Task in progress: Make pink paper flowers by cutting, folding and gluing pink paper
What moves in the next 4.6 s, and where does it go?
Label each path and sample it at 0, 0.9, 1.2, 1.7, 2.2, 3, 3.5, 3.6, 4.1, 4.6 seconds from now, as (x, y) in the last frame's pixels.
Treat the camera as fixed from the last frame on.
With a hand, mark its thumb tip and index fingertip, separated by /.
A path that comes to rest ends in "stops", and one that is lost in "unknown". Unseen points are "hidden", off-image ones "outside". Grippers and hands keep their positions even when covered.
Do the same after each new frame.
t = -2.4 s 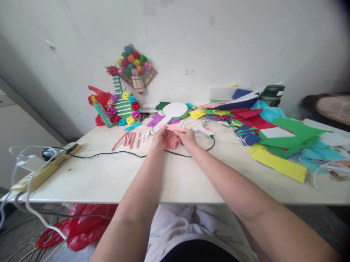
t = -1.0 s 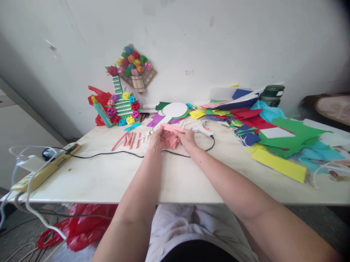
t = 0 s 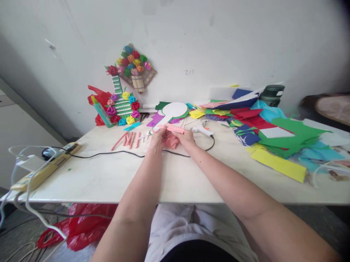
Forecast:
small green and white strip: (148, 134) (148, 134) (148, 134) hidden hidden (161, 128) (163, 126) (164, 126) (165, 127) hidden
left hand: (165, 126)/(166, 127) (164, 126)/(164, 128) (165, 126)/(166, 128) (161, 126)/(161, 126) (155, 126)/(158, 129) (160, 126)/(162, 129) (163, 124)/(164, 128) (163, 124)/(163, 128) (167, 124)/(167, 129) (171, 126)/(170, 130)
right hand: (172, 131)/(173, 132) (174, 130)/(173, 131) (174, 131)/(174, 132) (174, 131)/(174, 132) (175, 130)/(174, 131) (179, 127)/(178, 128) (180, 127)/(178, 127) (180, 128)/(178, 128) (179, 128)/(177, 128) (174, 130)/(173, 128)

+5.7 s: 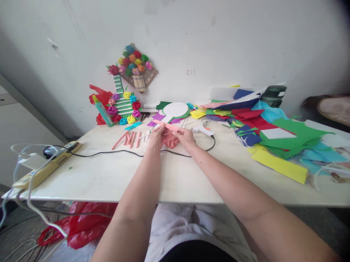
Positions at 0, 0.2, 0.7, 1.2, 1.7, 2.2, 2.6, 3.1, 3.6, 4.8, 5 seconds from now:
black-handled scissors: (184, 142) (184, 142) (184, 142) (184, 142) (185, 140) (190, 136) (189, 128) (180, 128) (183, 138) (179, 137) (179, 138)
right hand: (172, 132)/(170, 131) (173, 132)/(171, 133) (170, 135)/(171, 136) (191, 136)/(191, 134) (187, 141)/(187, 137) (191, 138)/(191, 134) (190, 132)/(189, 131) (183, 128)/(186, 132) (187, 139)/(191, 141) (181, 138)/(185, 141) (181, 137)/(186, 142)

